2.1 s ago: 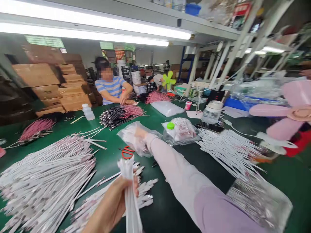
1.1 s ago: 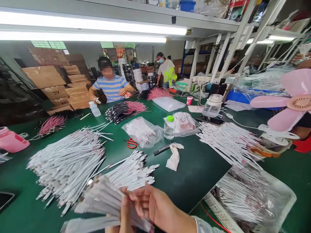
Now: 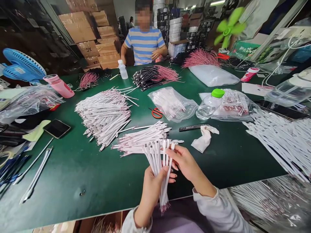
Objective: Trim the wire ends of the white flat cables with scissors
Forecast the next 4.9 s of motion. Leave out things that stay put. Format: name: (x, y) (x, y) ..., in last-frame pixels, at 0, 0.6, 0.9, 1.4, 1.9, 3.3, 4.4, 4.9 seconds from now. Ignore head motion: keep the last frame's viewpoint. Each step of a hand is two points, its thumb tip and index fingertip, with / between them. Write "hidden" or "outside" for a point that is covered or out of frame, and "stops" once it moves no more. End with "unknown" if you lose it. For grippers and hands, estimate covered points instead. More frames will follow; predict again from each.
bundle of white flat cables: (161, 172) (159, 171) (160, 170) (160, 174) (163, 176) (166, 171) (166, 168) (167, 169)
left hand: (170, 164)/(169, 165) (164, 161)/(163, 161) (163, 161)/(165, 163) (160, 163)/(160, 165) (161, 161)/(160, 164) (122, 140)/(123, 139) (167, 158)/(162, 162) (161, 155)/(157, 164)
right hand: (165, 150)/(165, 155) (166, 144)/(167, 150) (161, 149)/(168, 154) (163, 147)/(165, 153) (158, 153)/(160, 157) (159, 153)/(161, 162) (162, 149)/(162, 149) (161, 149)/(161, 149)

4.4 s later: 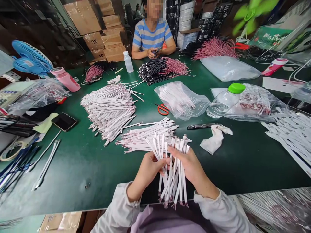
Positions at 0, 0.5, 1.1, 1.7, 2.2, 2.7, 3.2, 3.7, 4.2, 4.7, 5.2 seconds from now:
bundle of white flat cables: (173, 168) (173, 169) (176, 172) (176, 172) (165, 173) (162, 179) (167, 169) (164, 169) (164, 169) (164, 169) (165, 171)
white wiping cloth: (215, 138) (215, 138) (215, 138) (215, 138) (215, 138) (215, 138) (200, 148) (184, 158) (184, 158) (185, 157) (182, 163)
left hand: (174, 158)/(168, 161) (167, 154)/(163, 163) (171, 159)/(172, 162) (166, 153)/(168, 157) (169, 155)/(168, 150) (174, 155)/(174, 157) (181, 152)/(180, 156) (180, 151)/(177, 160) (180, 151)/(180, 160) (178, 151)/(180, 158) (181, 156)/(176, 164)
right hand: (169, 148)/(168, 148) (167, 148)/(168, 147) (170, 150)/(168, 149) (173, 144)/(171, 148) (187, 119)/(194, 111) unknown

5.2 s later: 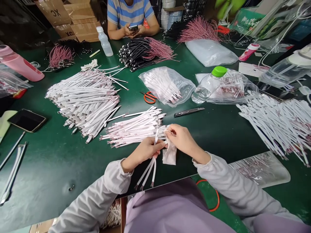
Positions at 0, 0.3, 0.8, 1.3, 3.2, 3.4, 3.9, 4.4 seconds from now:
bundle of white flat cables: (154, 159) (157, 156) (161, 160) (163, 157) hidden hidden hidden hidden
bundle of white flat cables: hidden hidden hidden hidden (142, 118) (144, 117) (149, 100) (212, 116)
white wiping cloth: (170, 149) (196, 129) (196, 126) stops
left hand: (168, 143)/(164, 151) (169, 143)/(169, 145) (170, 145)/(171, 147) (172, 147)/(174, 151) (136, 128)/(136, 125) (134, 123)/(135, 120) (93, 112)/(86, 91) (118, 141)/(121, 133)
right hand: (169, 132)/(173, 136) (190, 123)/(187, 117) (163, 135)/(159, 136) (159, 136)/(154, 140) (181, 98)/(182, 106) (159, 119)/(158, 117) (161, 116)/(159, 114) (194, 115)/(194, 116)

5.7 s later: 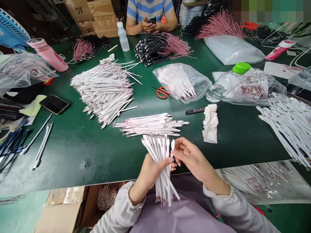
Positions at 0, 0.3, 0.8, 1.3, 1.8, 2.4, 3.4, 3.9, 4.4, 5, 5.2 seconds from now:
bundle of white flat cables: (162, 167) (163, 167) (162, 166) (162, 167) (168, 166) (163, 164) (164, 161) stops
left hand: (177, 159)/(172, 157) (178, 160)/(175, 160) (175, 156)/(174, 158) (179, 160)/(173, 160) (185, 165)/(180, 169) (177, 156)/(173, 159) (172, 153)/(169, 148) (172, 150)/(169, 145) (169, 149)/(167, 148) (170, 149)/(170, 148) (168, 148)/(165, 142)
right hand: (170, 152)/(174, 149) (171, 152)/(170, 154) (167, 146)/(173, 151) (180, 130)/(186, 135) (188, 117)/(194, 128) (178, 133)/(174, 142) (171, 141)/(176, 147) (169, 143)/(166, 147) (171, 140)/(172, 143) (167, 141)/(169, 145) (168, 139)/(169, 143)

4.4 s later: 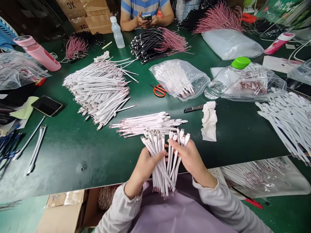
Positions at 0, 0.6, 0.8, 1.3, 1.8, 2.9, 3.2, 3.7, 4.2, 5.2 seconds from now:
left hand: (168, 150)/(166, 148) (168, 150)/(168, 148) (166, 149)/(164, 142) (166, 150)/(164, 150) (166, 149)/(164, 149) (164, 149)/(163, 144) (167, 150)/(165, 147) (164, 154)/(164, 158) (164, 153)/(164, 152) (163, 151)/(162, 156)
right hand: (169, 140)/(170, 143) (166, 142)/(168, 145) (166, 139)/(167, 143) (165, 140)/(166, 141) (162, 143)/(161, 144) (165, 141)/(164, 144) (166, 143)/(163, 142) (167, 141)/(164, 140) (162, 147)/(161, 149) (168, 140)/(169, 150)

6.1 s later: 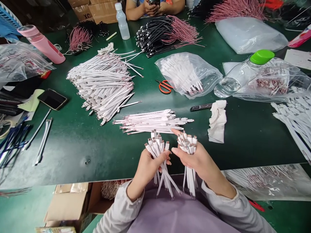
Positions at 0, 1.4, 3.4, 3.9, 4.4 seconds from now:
bundle of white flat cables: (170, 159) (169, 158) (163, 153) hidden hidden
left hand: (171, 150)/(168, 155) (175, 154)/(171, 160) (175, 142)/(165, 139) unknown
right hand: (172, 148)/(170, 138) (172, 145)/(180, 155) (279, 122)/(265, 106) outside (290, 211)/(278, 195)

